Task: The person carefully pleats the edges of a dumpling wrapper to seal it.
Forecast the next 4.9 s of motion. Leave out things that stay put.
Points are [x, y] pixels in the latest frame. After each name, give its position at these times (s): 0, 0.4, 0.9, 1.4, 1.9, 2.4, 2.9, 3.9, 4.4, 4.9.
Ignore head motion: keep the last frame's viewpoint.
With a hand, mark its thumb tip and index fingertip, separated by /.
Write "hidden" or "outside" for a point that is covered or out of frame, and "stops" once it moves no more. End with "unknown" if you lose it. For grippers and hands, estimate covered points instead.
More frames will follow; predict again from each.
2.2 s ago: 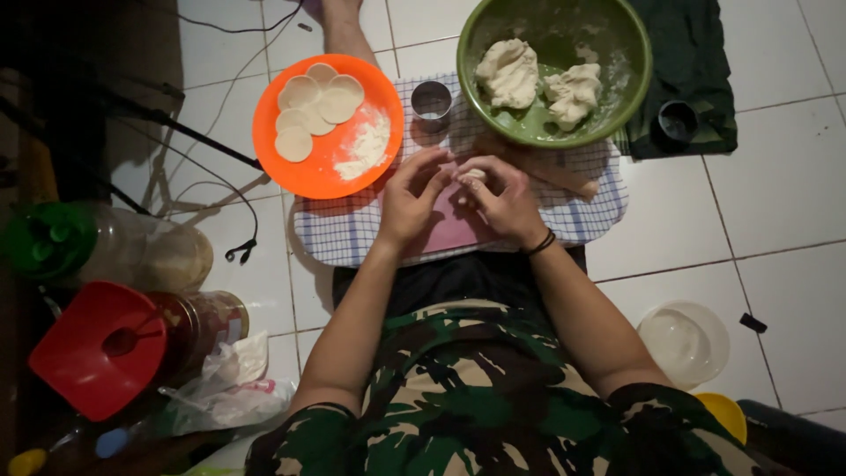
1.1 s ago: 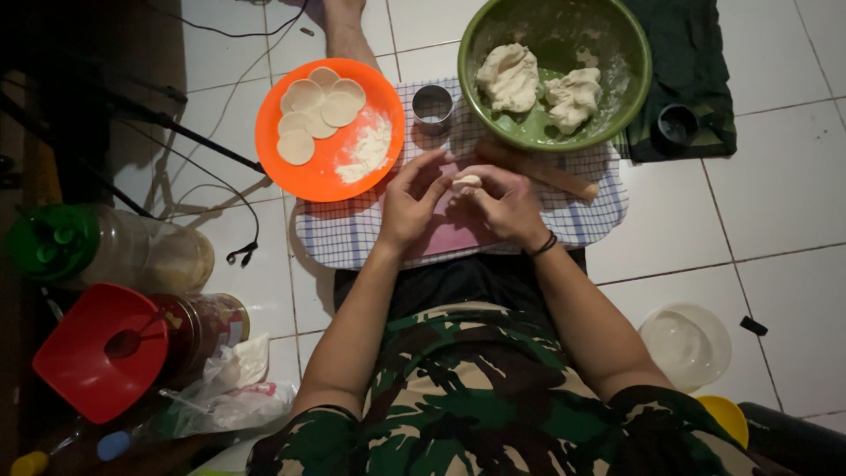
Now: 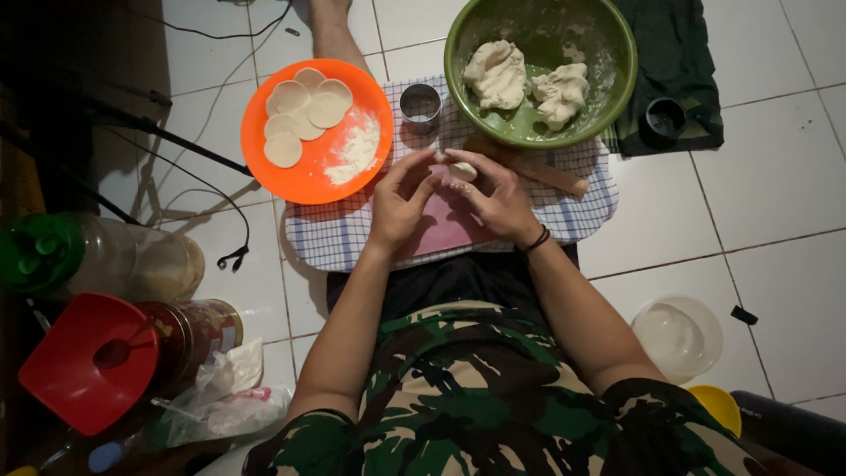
small piece of white dough: [463, 172] [464, 176] [463, 177] [459, 187] [461, 176] [449, 184] [440, 185] [449, 188] [439, 172] [438, 176]
left hand: [446, 181]/[438, 150] [444, 179]/[435, 148] [452, 184]/[440, 150] [446, 178]/[440, 151] [447, 179]/[440, 150] [451, 181]/[442, 155] [449, 181]/[442, 160] [447, 183]/[459, 170] [439, 178]/[439, 148] [444, 178]/[438, 136]
right hand: [448, 186]/[443, 156] [449, 185]/[441, 166] [459, 177]/[444, 162] [454, 187]/[442, 179] [445, 186]/[441, 166] [442, 200]/[442, 152] [442, 201]/[434, 164] [437, 210]/[438, 140] [444, 188]/[439, 154] [440, 190]/[437, 162]

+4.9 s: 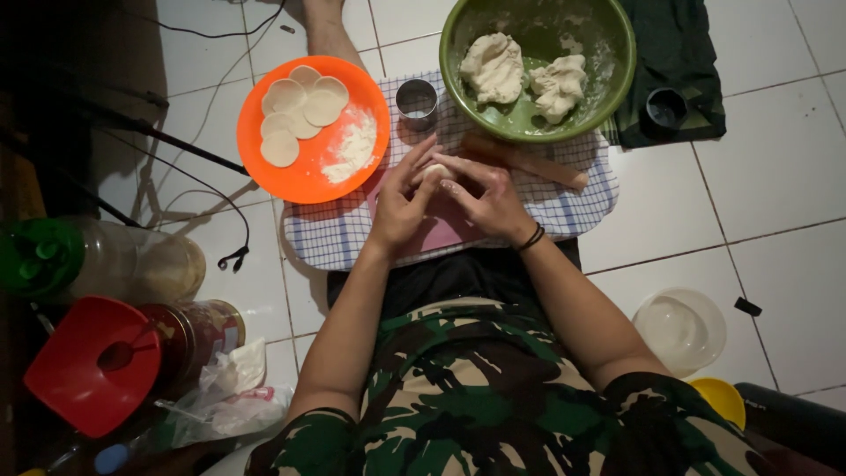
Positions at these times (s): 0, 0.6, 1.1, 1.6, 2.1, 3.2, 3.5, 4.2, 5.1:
left hand: [441, 175]/[434, 133] [443, 175]/[430, 139] [436, 167]/[435, 150] [439, 171]/[435, 154] [448, 176]/[439, 150] [428, 169]/[441, 143] [425, 168]/[429, 131] [435, 170]/[431, 131] [441, 174]/[441, 149]
right hand: [437, 187]/[433, 159] [446, 192]/[436, 169] [446, 186]/[442, 154] [435, 195]/[432, 158] [443, 178]/[437, 165] [446, 172]/[441, 143] [438, 183]/[437, 152] [437, 189]/[435, 158] [442, 181]/[436, 158]

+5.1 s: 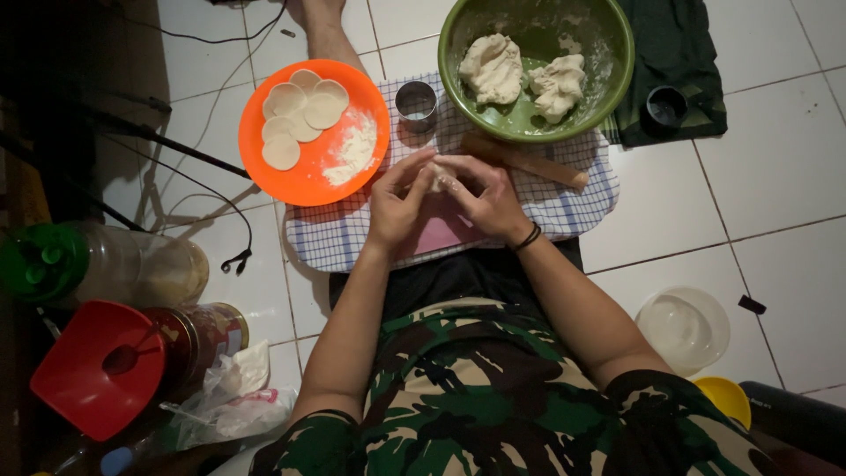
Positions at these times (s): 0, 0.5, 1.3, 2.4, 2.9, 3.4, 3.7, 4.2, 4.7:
small piece of white dough: [440, 175] [442, 172] [442, 177] [437, 171] [426, 177] [425, 173] [420, 172] [423, 176] [426, 180]
left hand: [438, 175]/[437, 151] [434, 172]/[437, 157] [437, 177]/[440, 160] [442, 176]/[436, 150] [437, 182]/[423, 157] [432, 177]/[420, 157] [441, 180]/[424, 152] [437, 180]/[420, 148] [433, 175]/[426, 167]
right hand: [438, 182]/[432, 160] [446, 176]/[445, 148] [436, 188]/[437, 147] [442, 191]/[447, 131] [438, 196]/[433, 139] [435, 195]/[429, 146] [439, 185]/[437, 145] [443, 186]/[439, 145] [426, 198]/[431, 144]

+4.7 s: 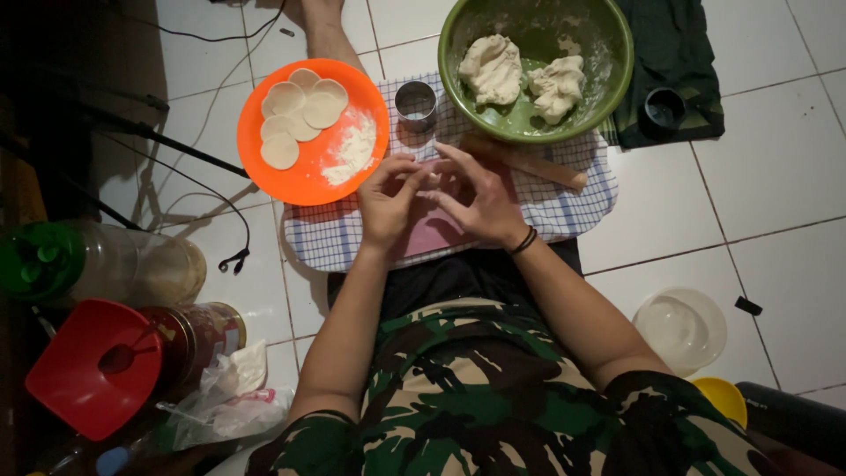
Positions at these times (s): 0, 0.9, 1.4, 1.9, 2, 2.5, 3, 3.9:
left hand: [433, 174]/[426, 166] [430, 173]/[417, 146] [438, 180]/[435, 164] [435, 179]/[445, 157] [434, 179]/[445, 160] [434, 178]/[445, 170] [435, 179]/[432, 143] [438, 179]/[443, 155]

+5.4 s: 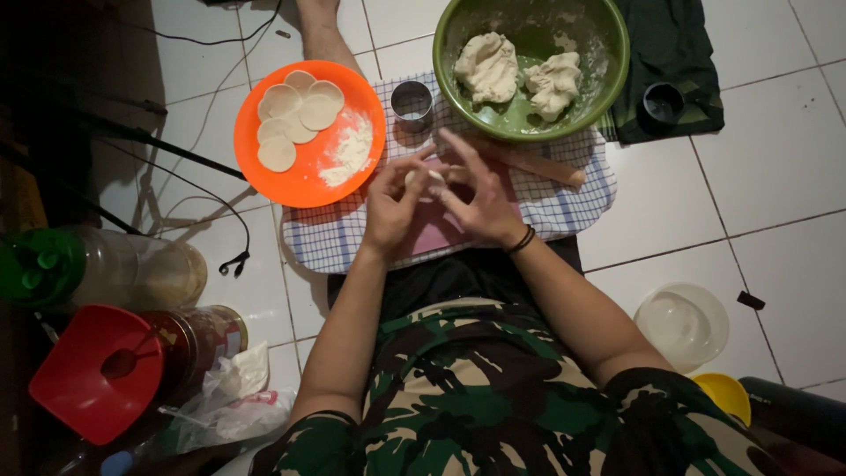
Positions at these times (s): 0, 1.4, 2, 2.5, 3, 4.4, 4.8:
small piece of white dough: [428, 178] [427, 176] [428, 174] [438, 175] [451, 179] [436, 174] [428, 171]
left hand: [431, 173]/[433, 166] [429, 175]/[426, 156] [428, 172]/[427, 154] [440, 182]/[443, 167] [447, 186]/[455, 175] [425, 167]/[429, 161] [414, 161]/[420, 157]
right hand: [433, 191]/[439, 125] [436, 194]/[435, 138] [432, 195]/[427, 136] [439, 202]/[454, 121] [451, 182]/[463, 118] [440, 178]/[439, 172] [441, 178]/[435, 170]

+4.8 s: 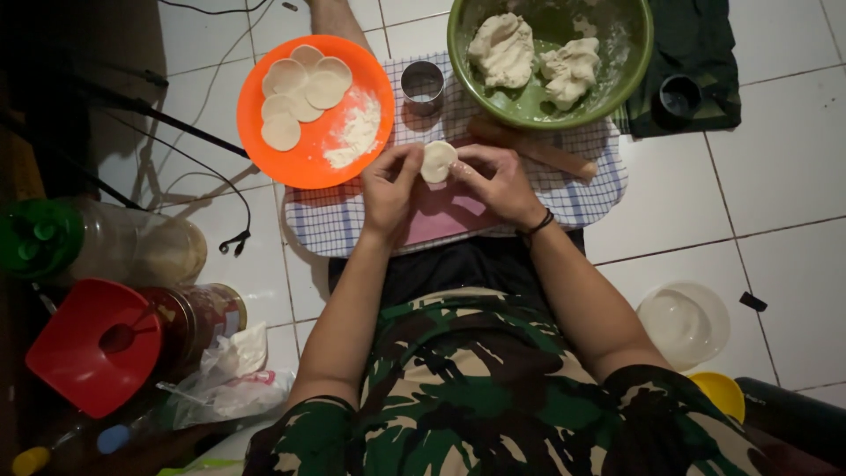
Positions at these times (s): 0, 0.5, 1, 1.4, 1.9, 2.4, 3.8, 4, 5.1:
small piece of white dough: [438, 161] [434, 163] [443, 166] [439, 174] [444, 162] [448, 173] [449, 171] [449, 188] [449, 163]
left hand: [424, 150]/[430, 147] [436, 161]/[425, 151] [443, 166]/[437, 157] [451, 176]/[445, 169] [443, 163]/[438, 137] [444, 164]/[454, 152] [448, 168]/[451, 137] [438, 159]/[446, 135] [451, 170]/[440, 148]
right hand: [451, 169]/[445, 160] [444, 173]/[441, 162] [445, 179]/[446, 169] [443, 187]/[442, 179] [450, 179]/[449, 167] [441, 192]/[448, 179] [446, 180]/[441, 157] [441, 185]/[436, 146] [455, 164]/[451, 154]

